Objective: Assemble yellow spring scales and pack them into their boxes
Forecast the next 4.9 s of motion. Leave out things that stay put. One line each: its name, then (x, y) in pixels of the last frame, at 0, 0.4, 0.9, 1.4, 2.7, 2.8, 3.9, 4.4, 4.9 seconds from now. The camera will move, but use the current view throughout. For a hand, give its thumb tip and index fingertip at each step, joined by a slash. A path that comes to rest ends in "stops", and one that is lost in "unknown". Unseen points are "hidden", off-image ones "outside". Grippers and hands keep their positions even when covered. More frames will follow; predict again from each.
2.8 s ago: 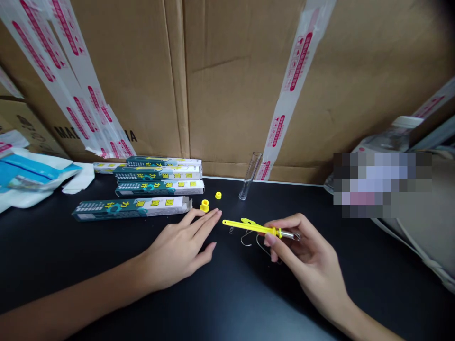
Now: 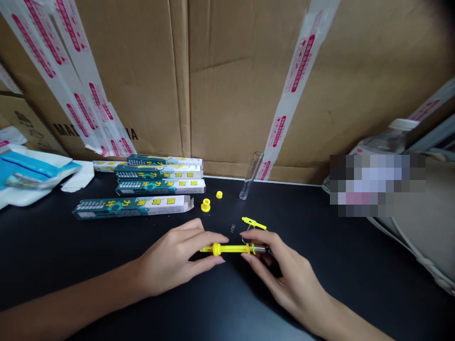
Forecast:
yellow scale rod with metal spring: (234, 249) (198, 208) (193, 213) (193, 213) (195, 240) (196, 240) (192, 239) (190, 246) (190, 243)
yellow plastic ring collar: (216, 249) (203, 221) (206, 222) (205, 220) hidden hidden hidden hidden (206, 247)
small metal wire hook: (247, 235) (247, 235) (249, 234) (247, 255) (236, 245) (235, 247) (230, 264) (232, 264) (230, 260)
left hand: (219, 257)/(228, 241) (211, 224)/(208, 220) (213, 227)/(205, 220) (213, 225)/(210, 219) (230, 245)/(224, 253) (231, 243)/(223, 253) (228, 243)/(219, 254) (228, 253)/(217, 260) (229, 258)/(214, 256)
right hand: (247, 256)/(242, 238) (263, 244)/(268, 231) (253, 242)/(249, 240) (256, 257)/(253, 259) (238, 248)/(239, 246) (237, 250)/(238, 249) (233, 268)/(230, 273) (230, 266)/(230, 261) (236, 261)/(230, 257)

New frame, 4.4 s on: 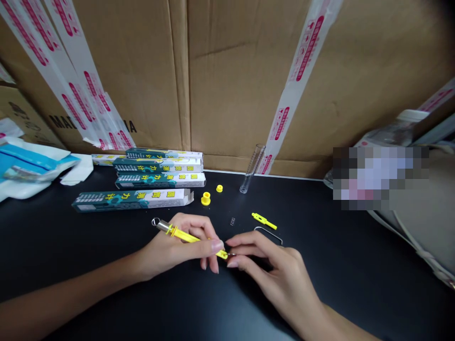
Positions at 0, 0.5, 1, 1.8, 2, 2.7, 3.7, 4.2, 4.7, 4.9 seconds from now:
yellow scale rod with metal spring: (189, 238) (189, 235) (189, 235) (203, 228) (203, 227) (202, 226) (213, 231) (202, 244) stops
yellow plastic ring collar: hidden (206, 239) (205, 240) (215, 236) hidden hidden (220, 235) (210, 246) stops
small metal wire hook: (232, 255) (230, 251) (231, 246) (233, 249) (235, 246) (237, 246) (239, 236) (229, 244) (225, 246) (224, 247)
left hand: (227, 244)/(217, 252) (229, 249)/(214, 248) (224, 247)/(212, 246) (233, 239)/(223, 249) (229, 228)/(223, 248) (226, 225)/(222, 242) (232, 251)/(228, 222) (233, 258)/(225, 244) (229, 257)/(224, 252) (230, 259)/(222, 255)
right hand: (230, 258)/(230, 253) (236, 253)/(230, 249) (240, 247)/(233, 242) (229, 249)/(231, 254) (232, 247)/(235, 253) (231, 252)/(229, 245) (228, 250)/(234, 264) (225, 265)/(225, 262) (224, 264)/(229, 266) (224, 265)/(231, 267)

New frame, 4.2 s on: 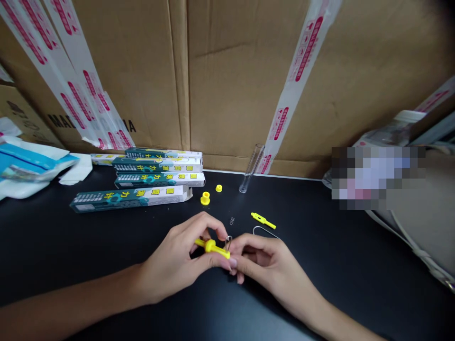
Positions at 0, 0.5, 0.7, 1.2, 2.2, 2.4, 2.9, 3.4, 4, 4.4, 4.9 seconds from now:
small metal wire hook: (228, 243) (225, 246) (224, 247) (220, 250) (214, 249) (213, 249) (209, 250) (210, 251) (217, 239) (222, 235) (216, 238)
left hand: (232, 257)/(225, 243) (228, 256)/(223, 251) (230, 259)/(221, 254) (229, 261)/(213, 254) (219, 235)/(220, 247) (219, 242)/(223, 245) (213, 254)/(217, 249) (215, 258)/(219, 242) (223, 246)/(217, 240) (222, 247)/(221, 238) (217, 241)/(217, 246)
right hand: (224, 264)/(224, 261) (223, 264)/(229, 266) (223, 264)/(230, 267) (224, 260)/(230, 273) (219, 267)/(221, 268) (220, 260)/(220, 268) (216, 259)/(218, 268) (218, 254)/(221, 263) (225, 242)/(227, 255) (228, 242)/(225, 256) (225, 248)/(226, 259)

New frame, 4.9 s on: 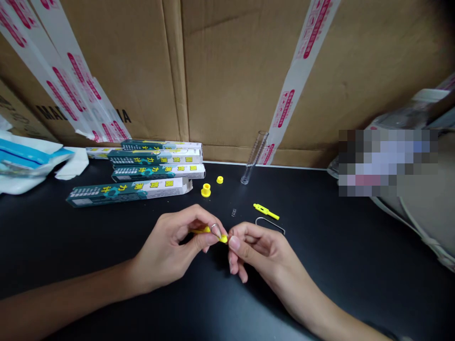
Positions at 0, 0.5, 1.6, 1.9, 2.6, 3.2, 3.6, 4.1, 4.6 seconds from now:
yellow scale rod with metal spring: (200, 230) (203, 232) (201, 232) (204, 232) (206, 238) (210, 242) (216, 244) (218, 251) (223, 259)
small metal wire hook: (217, 230) (218, 236) (218, 239) (224, 240) (226, 230) (226, 235) (227, 238) (223, 254) (228, 251)
left hand: (218, 233)/(217, 238) (223, 244)/(219, 245) (213, 242)/(220, 237) (219, 241)/(234, 236) (221, 239)/(227, 239) (223, 243)/(215, 247) (225, 247)/(219, 247) (231, 259)/(218, 246) (237, 265)/(216, 253)
right hand: (226, 241)/(227, 252) (228, 240)/(229, 250) (227, 242)/(230, 253) (227, 239)/(229, 249) (233, 235)/(233, 225) (225, 253)/(226, 240) (226, 236)/(227, 246) (225, 238)/(229, 256) (232, 241)/(230, 260)

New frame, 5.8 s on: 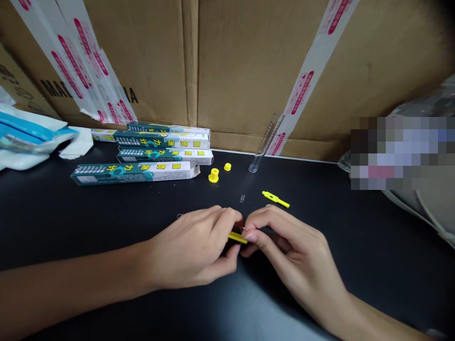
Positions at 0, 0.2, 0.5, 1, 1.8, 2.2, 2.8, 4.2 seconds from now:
yellow scale rod with metal spring: (230, 235) (230, 237) (233, 239) (239, 246) (233, 240) (228, 238) (230, 237) (234, 237)
left hand: (232, 244)/(236, 237) (246, 253)/(229, 240) (236, 238)/(229, 236) (250, 248)/(232, 241) (235, 248)/(224, 231) (236, 240)/(215, 242) (223, 233)/(216, 241) (220, 240)/(215, 237)
right hand: (245, 231)/(245, 244) (243, 227)/(244, 243) (244, 221)/(245, 240) (246, 225)/(248, 243) (245, 236)/(245, 243) (245, 231)/(247, 241) (241, 227)/(245, 242) (266, 241)/(241, 242)

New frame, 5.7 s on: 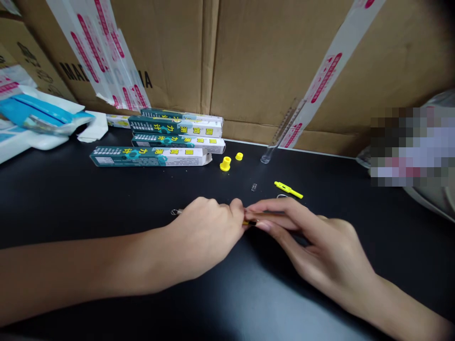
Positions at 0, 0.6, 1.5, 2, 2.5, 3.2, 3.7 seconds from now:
yellow scale rod with metal spring: (245, 223) (242, 220) (242, 236) (242, 238) (242, 240) (251, 248) (229, 232)
left hand: (215, 225)/(227, 222) (250, 240)/(226, 225) (247, 199)/(220, 247) (236, 219)/(214, 241) (237, 211)/(216, 244) (248, 228)/(242, 258) (260, 213)/(239, 261)
right hand: (262, 225)/(250, 214) (247, 220)/(240, 217) (242, 221)/(232, 211) (235, 236)/(229, 213) (253, 225)/(236, 200) (247, 232)/(261, 245) (252, 233)/(265, 259)

